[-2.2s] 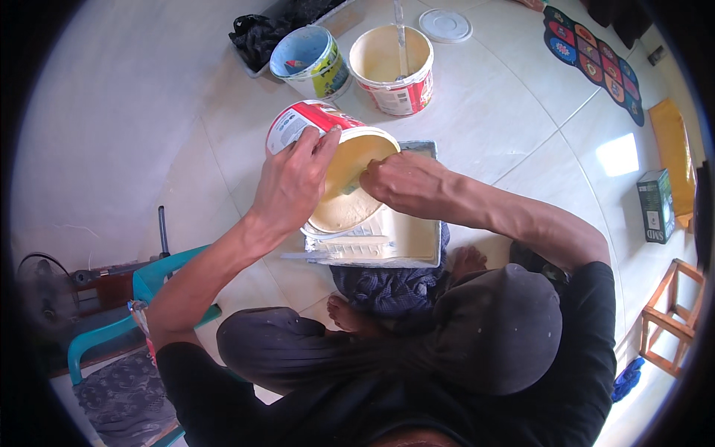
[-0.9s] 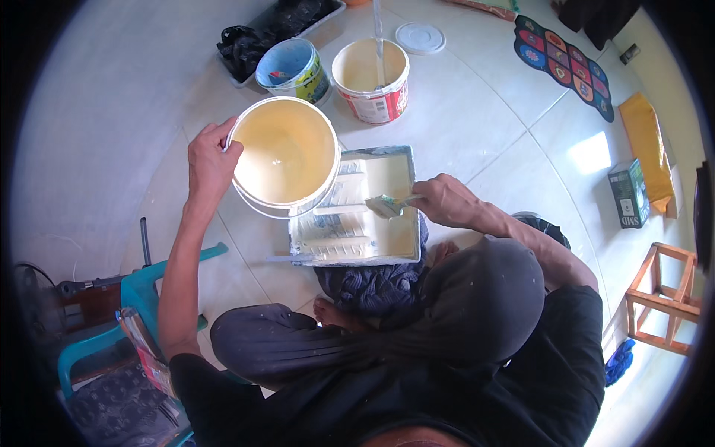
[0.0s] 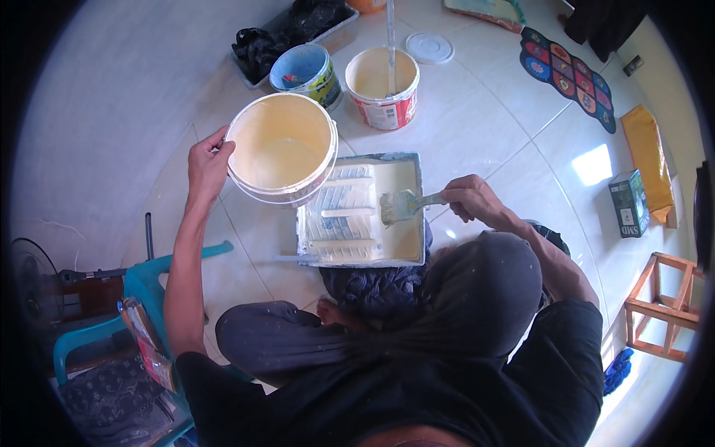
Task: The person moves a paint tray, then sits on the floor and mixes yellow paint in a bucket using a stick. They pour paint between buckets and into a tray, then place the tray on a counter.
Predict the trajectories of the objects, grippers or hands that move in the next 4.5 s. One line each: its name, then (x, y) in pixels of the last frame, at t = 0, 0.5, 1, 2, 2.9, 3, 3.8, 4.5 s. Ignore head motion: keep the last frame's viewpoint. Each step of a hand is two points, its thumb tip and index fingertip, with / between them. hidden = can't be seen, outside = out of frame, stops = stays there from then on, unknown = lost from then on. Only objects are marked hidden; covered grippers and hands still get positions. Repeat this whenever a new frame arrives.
red and white paint bucket: (283, 148) (333, 148) (443, 113) (492, 125) stops
green paint brush: (408, 205) (408, 129) (467, 98) (493, 110) stops
left hand: (230, 143)/(231, 124) (281, 133)/(287, 113) (397, 84)/(402, 81) (462, 114)/(430, 88) (255, 163)/(247, 154) (274, 196)/(260, 187) (299, 272)/(280, 245) (223, 170)/(229, 173)
right hand: (446, 193)/(448, 205) (471, 120)/(468, 137) (492, 65)/(489, 53) (468, 209)/(453, 200) (425, 291)/(410, 291) (424, 289)/(410, 290) (424, 301)/(415, 296) (357, 170)/(355, 154)

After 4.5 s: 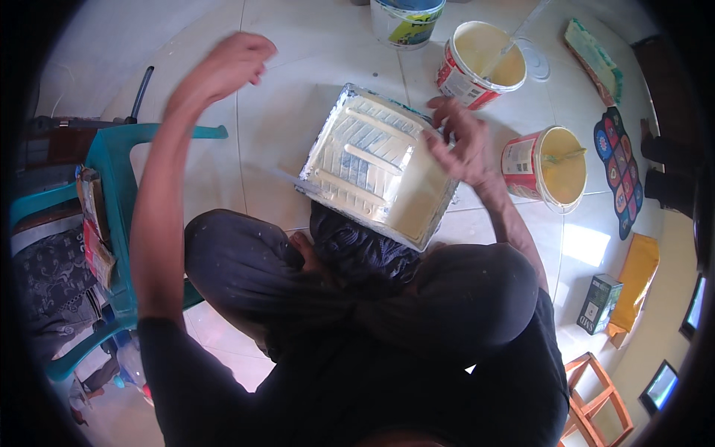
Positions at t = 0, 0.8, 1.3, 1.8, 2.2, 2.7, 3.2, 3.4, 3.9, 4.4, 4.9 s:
rectangular paint tray: (379, 167) (385, 171) (395, 154) (397, 135) (374, 104) (88, 409) outside outside outside outside outside
left hand: (273, 51)/(275, 57) (319, 128)/(331, 141) (311, 119)/(321, 131) (253, 108)/(281, 139) (158, 153)/(214, 184) (91, 365)/(134, 357) outside/(195, 444) outside outside outside outside
right hand: (428, 135)/(433, 116) (463, 186)/(447, 186) (475, 178)/(460, 171) (543, 165)/(516, 157) (639, 127)/(594, 118) unknown

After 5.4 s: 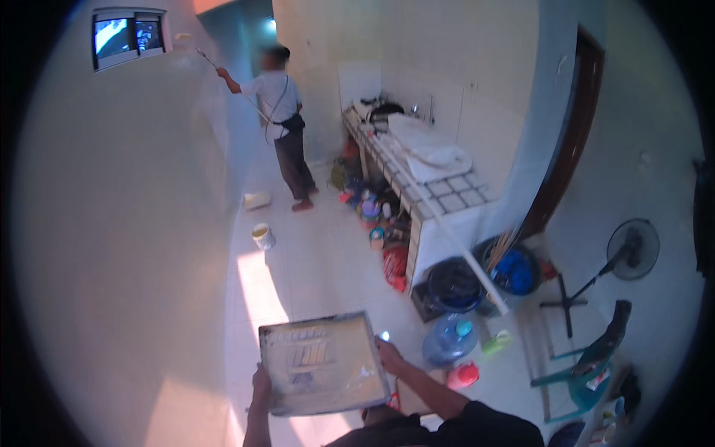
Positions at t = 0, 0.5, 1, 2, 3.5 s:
rectangular paint tray: (323, 363) (331, 289) (352, 270) (362, 279) (365, 276)
left hand: (259, 359)/(266, 367) (284, 278)/(291, 291) (316, 261)/(321, 271) (331, 290)/(336, 297) (298, 268)/(295, 268)
right hand: (376, 334)/(365, 339) (383, 286)/(372, 290) (389, 280)/(383, 281) (384, 270)/(384, 276) (353, 397)/(352, 402)

